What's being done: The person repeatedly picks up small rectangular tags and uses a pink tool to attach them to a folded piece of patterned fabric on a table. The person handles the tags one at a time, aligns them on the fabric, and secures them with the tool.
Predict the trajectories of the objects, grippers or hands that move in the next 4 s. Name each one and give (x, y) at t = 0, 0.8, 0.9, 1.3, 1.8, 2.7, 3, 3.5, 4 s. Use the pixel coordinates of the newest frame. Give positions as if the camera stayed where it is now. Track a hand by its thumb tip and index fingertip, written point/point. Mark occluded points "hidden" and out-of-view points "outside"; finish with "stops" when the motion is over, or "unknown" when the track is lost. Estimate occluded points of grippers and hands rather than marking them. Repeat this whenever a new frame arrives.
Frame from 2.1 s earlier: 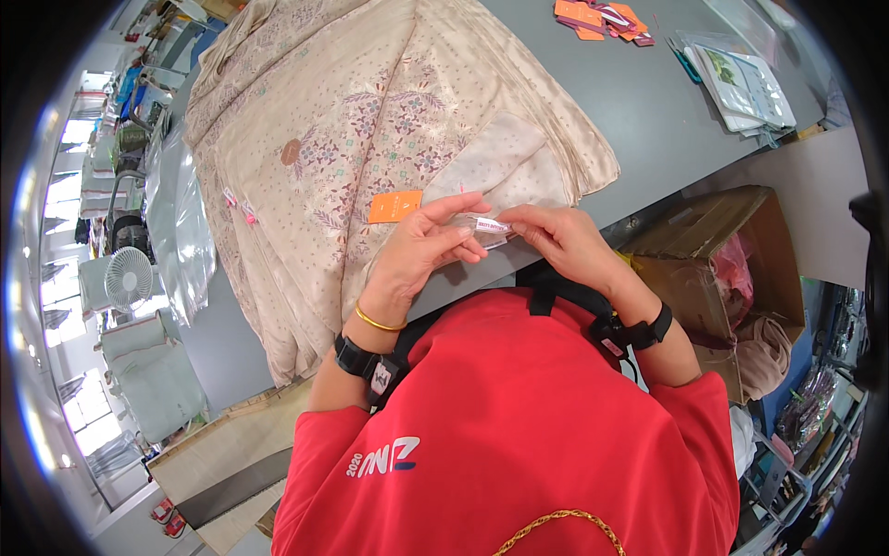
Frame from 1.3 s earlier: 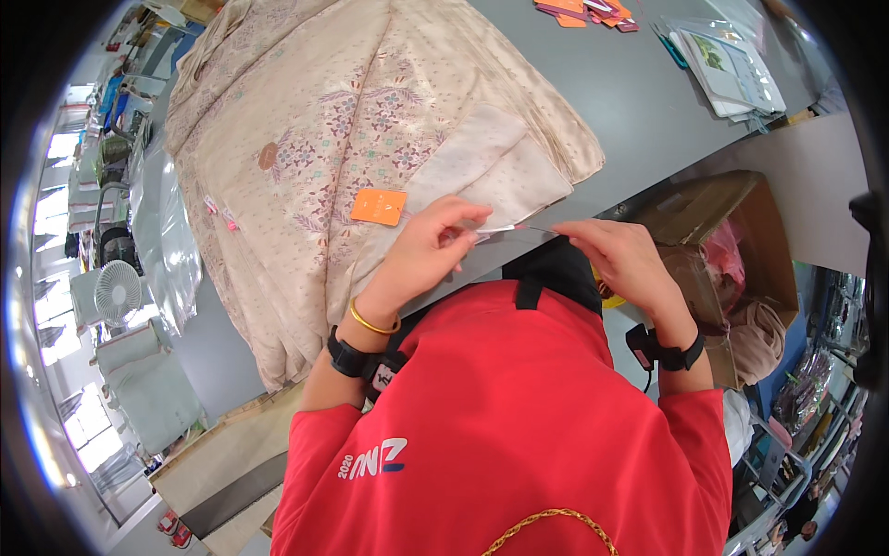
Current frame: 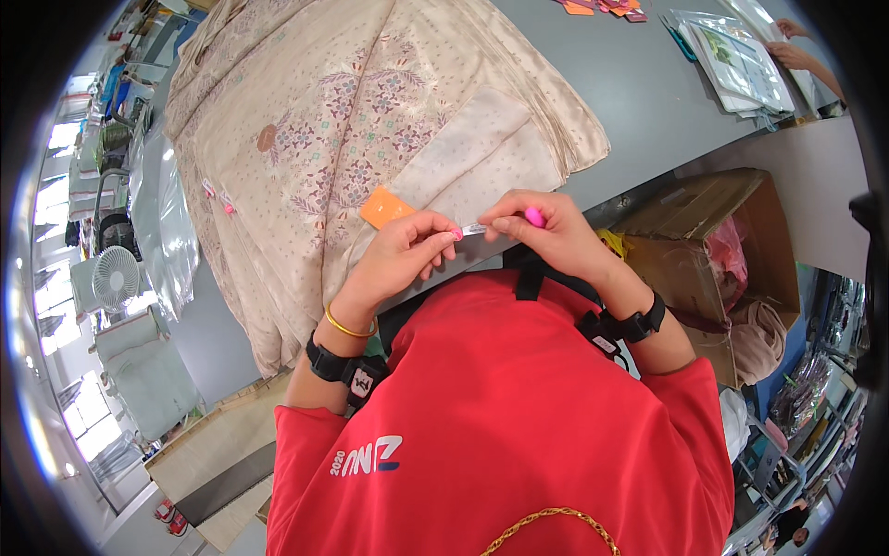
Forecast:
pink-handled hook tool: (531, 214) (497, 222) (498, 221) (487, 225) (498, 204) (544, 202) (549, 201) (573, 194) (515, 184)
orange and magenta hang tag set: (386, 210) (392, 217) (391, 217) (393, 217) (394, 217) (408, 167) (414, 148) hidden hidden
beige patterned scarf: (375, 136) (376, 134) (376, 134) (375, 133) (370, 134) (389, 123) (357, 137) (224, 195) (210, 205)
left hand: (452, 234)/(458, 238) (464, 232)/(467, 239) (465, 232)/(468, 239) (464, 232)/(465, 240) (464, 231)/(468, 240) (455, 208)/(463, 191) (506, 207)/(505, 171) (212, 149)/(214, 152) (443, 260)/(445, 251)
right hand: (500, 221)/(486, 224) (488, 235)/(476, 224) (488, 234)/(478, 222) (480, 237)/(474, 226) (470, 235)/(475, 230) (538, 200)/(529, 193) (532, 192)/(524, 179) (545, 197)/(546, 185) (504, 193)/(506, 190)

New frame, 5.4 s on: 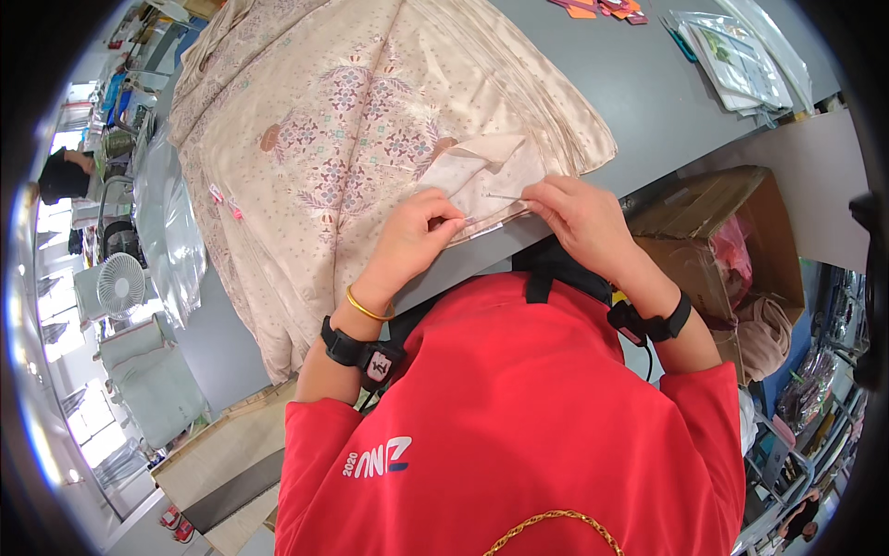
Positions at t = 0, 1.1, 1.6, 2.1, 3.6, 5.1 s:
pink-handled hook tool: (525, 199) hidden (495, 228) (492, 228) (495, 213) (581, 177)
orange and magenta hang tag set: hidden hidden outside (553, 28) (408, 169) (408, 173)
beige patterned scarf: (368, 139) (374, 135) (409, 92) (432, 113) (369, 135) (376, 131)
left hand: (462, 225)/(455, 227) (475, 229)/(478, 195) (566, 12)/outside (520, 5)/(513, 4) (431, 213)/(447, 196) (479, 212)/(476, 212)
right hand: (534, 204)/(530, 196) (508, 236)/(476, 226) (497, 246)/(479, 238) (496, 245)/(475, 234) (509, 215)/(483, 204) (573, 202)/(553, 191)

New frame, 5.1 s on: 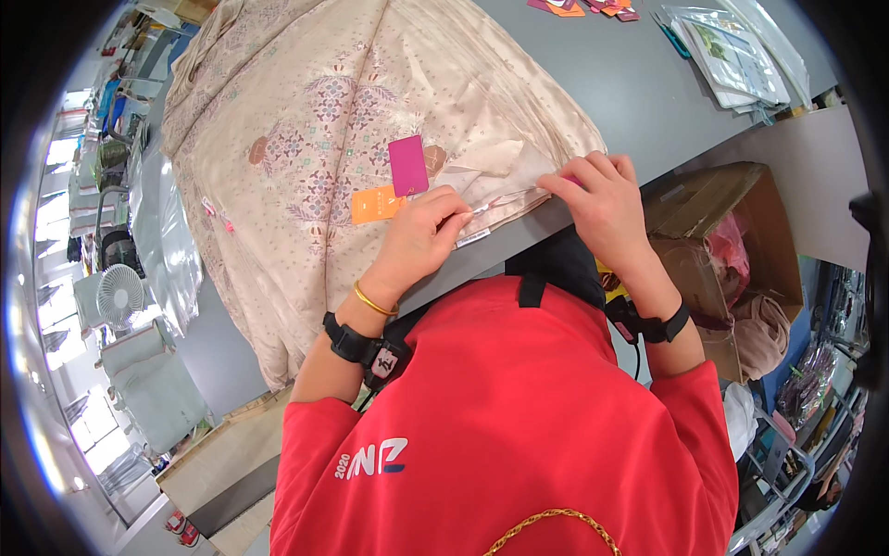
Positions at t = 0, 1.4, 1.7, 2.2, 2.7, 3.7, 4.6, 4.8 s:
pink-handled hook tool: (569, 182) (490, 206) (467, 229) (463, 227) (471, 211) (516, 196) (580, 168) (549, 164)
orange and magenta hang tag set: (394, 182) (376, 212) (377, 229) (378, 230) (382, 226) (437, 153) hidden hidden
beige patterned scarf: (361, 142) (356, 149) (357, 149) (354, 148) (359, 149) (355, 143) (237, 189) (236, 186)
left hand: (467, 219)/(464, 219) (441, 240)/(442, 235) (437, 240)/(446, 240) (440, 234)/(451, 235) (442, 232)/(452, 235) (439, 205)/(448, 180) (225, 172)/(217, 176) (223, 171)/(214, 169)
right hand: (562, 207)/(541, 197) (471, 216)/(479, 220) (468, 237)/(469, 231) (468, 236)/(468, 229) (454, 239)/(466, 223) (508, 199)/(503, 189) (562, 169)/(565, 163) (539, 180)/(544, 171)

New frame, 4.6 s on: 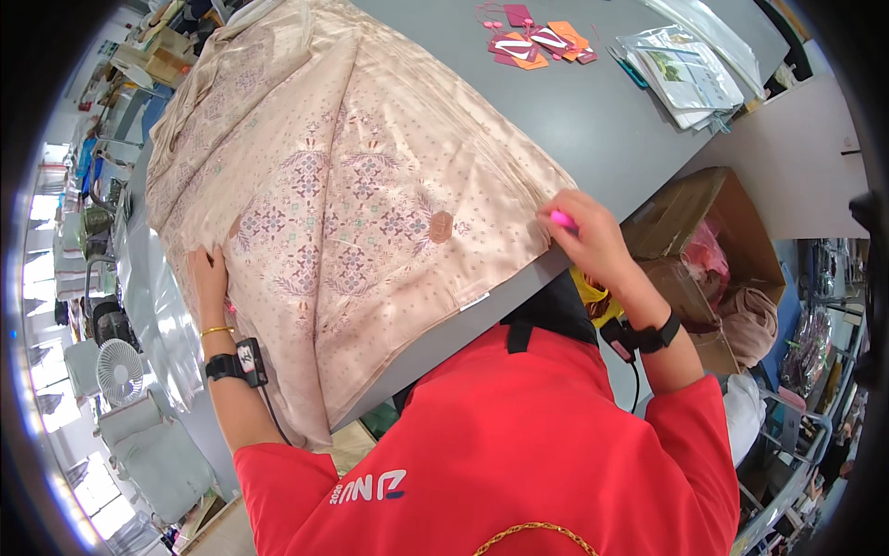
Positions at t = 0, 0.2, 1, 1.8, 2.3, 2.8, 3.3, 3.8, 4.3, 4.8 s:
pink-handled hook tool: (560, 218) (532, 220) (520, 240) (540, 235) (542, 236) (536, 235) (440, 153) (529, 274) (522, 282) hidden
orange and magenta hang tag set: hidden hidden (406, 218) (427, 222) (342, 209) hidden hidden hidden hidden hidden
beige patterned scarf: (229, 264) (233, 265) (369, 217) (347, 221) (290, 219) (225, 282) (228, 284) hidden hidden hidden
beige patterned scarf: (333, 222) (333, 222) (333, 222) (333, 222) (333, 222) (333, 222) (345, 220) (356, 224) stops
left hand: (215, 247)/(207, 251) (218, 250)/(208, 248) (433, 246)/(426, 225) (440, 214)/(431, 197) (306, 179)/(318, 173) (192, 241)/(188, 236) (478, 288)/(474, 279) (464, 289)/(462, 290) (467, 293)/(462, 293) (471, 296)/(462, 287)
right hand: (544, 221)/(546, 215) (525, 236)/(528, 227) (513, 250)/(515, 245) (524, 249)/(525, 243) (524, 248)/(526, 242) (524, 244)/(527, 236) (434, 160)/(445, 144) (533, 275)/(536, 271) (526, 282)/(532, 277) (496, 298)/(473, 286)

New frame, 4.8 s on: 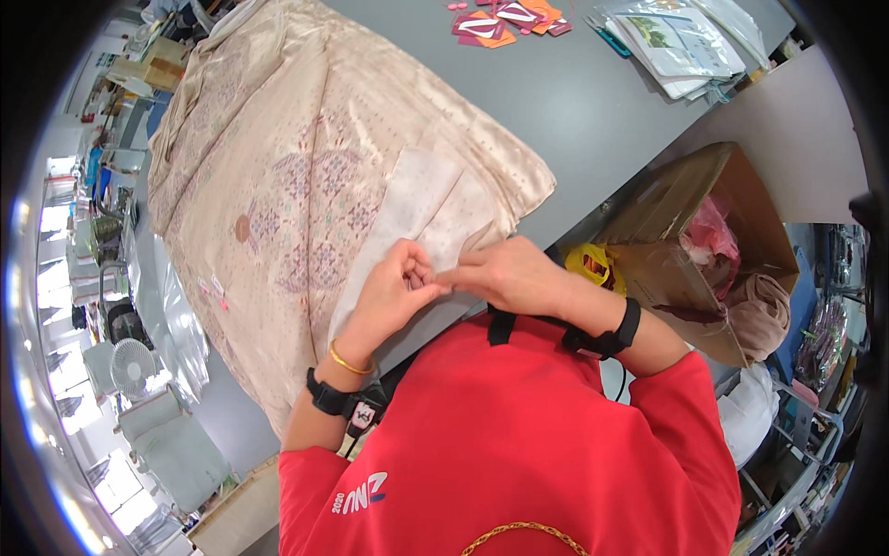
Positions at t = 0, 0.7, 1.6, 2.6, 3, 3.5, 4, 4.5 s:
pink-handled hook tool: hidden hidden (461, 280) (459, 270) (456, 268) (496, 271) (508, 239) (499, 260)
orange and magenta hang tag set: hidden (474, 47) (359, 265) (370, 228) (382, 250) stops
beige patterned scarf: (331, 222) (390, 205) (328, 201) (326, 210) stops
left hand: (443, 287)/(433, 278) (451, 47)/(466, 34) (377, 210)/(382, 200) (367, 248)/(379, 241) (412, 282)/(421, 256) (421, 284)/(431, 264) (450, 276)/(449, 271) (452, 276)/(451, 271)
right hand: (468, 288)/(442, 277) (466, 309)/(439, 305) (468, 283)/(453, 275) (462, 276)/(447, 264) (462, 272)/(447, 262) (506, 277)/(488, 266) (518, 254)/(505, 243) (488, 274)/(499, 269)

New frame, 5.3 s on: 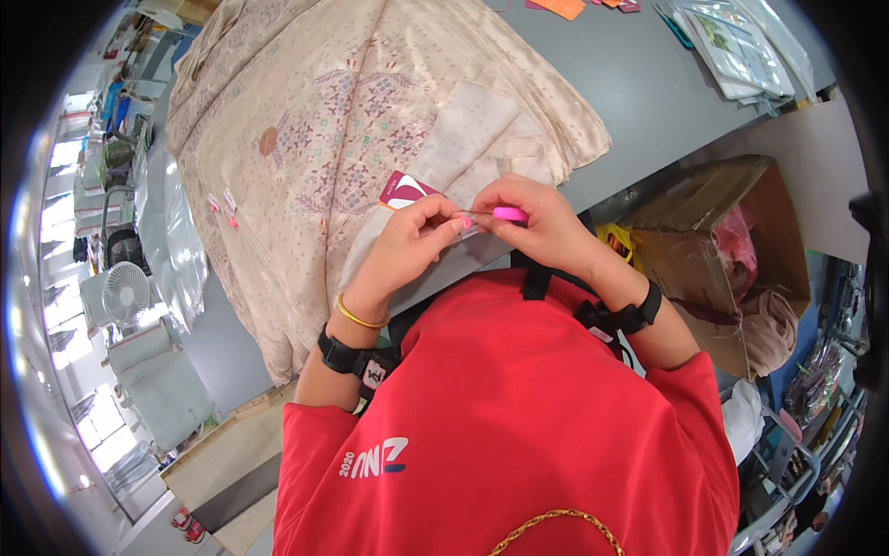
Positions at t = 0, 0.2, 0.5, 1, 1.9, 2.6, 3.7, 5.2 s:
pink-handled hook tool: (503, 213) (495, 214) (496, 210) (495, 205) (457, 97) (506, 145) (563, 159) (458, 89)
orange and magenta hang tag set: (407, 193) (407, 192) (407, 193) (409, 192) (410, 193) (408, 124) (224, 199) hidden
beige patterned scarf: (361, 139) (358, 141) (362, 138) (364, 137) (362, 138) (365, 134) (231, 220) (226, 198)
beige patterned scarf: hidden hidden hidden hidden hidden (477, 204) (477, 204) (358, 143)
left hand: (460, 224)/(462, 224) (461, 223)/(462, 224) (463, 220)/(464, 220) (466, 214)/(465, 216) (471, 223)/(468, 223) (415, 167)/(416, 156) (210, 155)/(216, 153) (463, 217)/(464, 210)
right hand: (490, 220)/(480, 211) (491, 226)/(481, 213) (486, 225)/(480, 214) (482, 217)/(482, 206) (442, 115)/(442, 84) (511, 151)/(510, 142) (542, 175)/(544, 163) (452, 100)/(468, 94)

